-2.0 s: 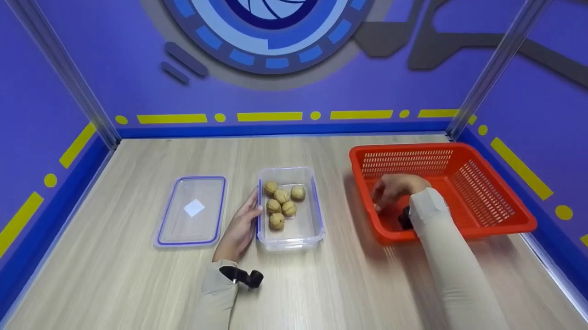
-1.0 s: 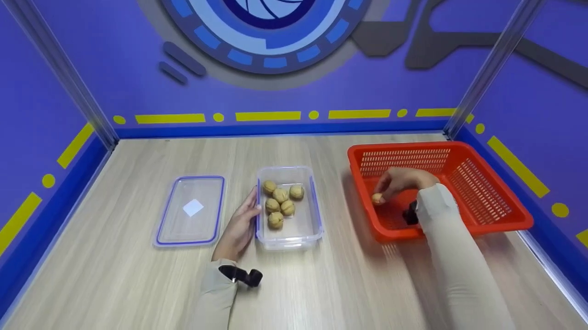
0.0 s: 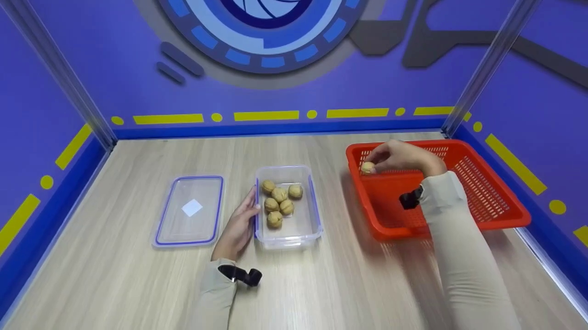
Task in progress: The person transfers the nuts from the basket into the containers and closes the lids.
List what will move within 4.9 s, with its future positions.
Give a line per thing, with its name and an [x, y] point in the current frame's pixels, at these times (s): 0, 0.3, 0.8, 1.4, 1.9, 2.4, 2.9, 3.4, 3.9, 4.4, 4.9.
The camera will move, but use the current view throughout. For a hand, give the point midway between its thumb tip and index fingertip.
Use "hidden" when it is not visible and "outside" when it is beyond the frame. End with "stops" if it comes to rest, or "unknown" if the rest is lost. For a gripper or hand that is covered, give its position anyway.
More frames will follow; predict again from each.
walnut: [367, 168] [356, 167] [330, 174] [301, 189] [290, 202] [288, 211] [290, 214] [290, 218] stops
right hand: [371, 172] [359, 171] [332, 179] [306, 193] [295, 205] [293, 215] [294, 218] [293, 219] [293, 219] [288, 200] [280, 160]

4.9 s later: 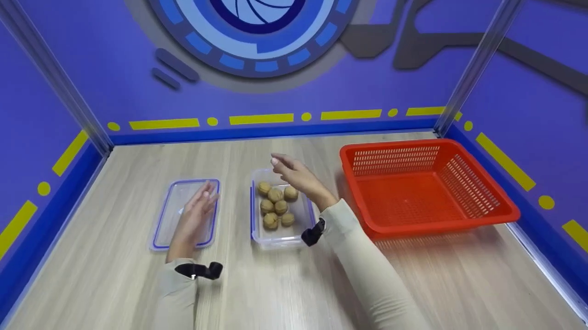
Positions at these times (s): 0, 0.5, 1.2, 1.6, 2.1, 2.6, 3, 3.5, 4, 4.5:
clear plastic lid with blue rim: [187, 214] [187, 214] [187, 214] [188, 217] [190, 211] [211, 196] [237, 194] [268, 194] [280, 194] [283, 187]
left hand: [212, 191] [166, 191] [158, 206] [160, 209] [162, 205] [185, 195] [210, 192] [239, 191] [253, 197] [257, 194]
right hand: [275, 162] [259, 168] [230, 203] [228, 211] [224, 205] [243, 192] [268, 187] [300, 187] [309, 192] [314, 187]

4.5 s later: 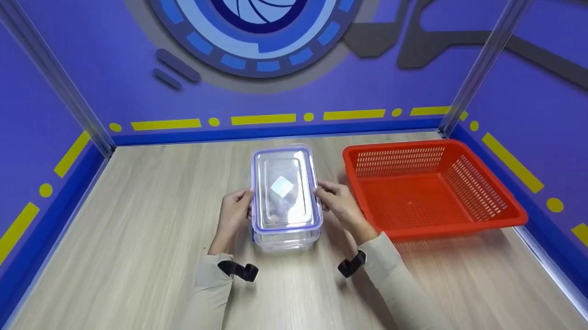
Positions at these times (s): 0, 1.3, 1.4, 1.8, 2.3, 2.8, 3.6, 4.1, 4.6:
clear plastic lid with blue rim: [285, 189] [286, 171] [284, 176] [279, 183] [283, 191] [284, 197] [284, 203] stops
left hand: [259, 196] [253, 184] [252, 186] [249, 188] [252, 193] [254, 192] [258, 197] [259, 201] [260, 202]

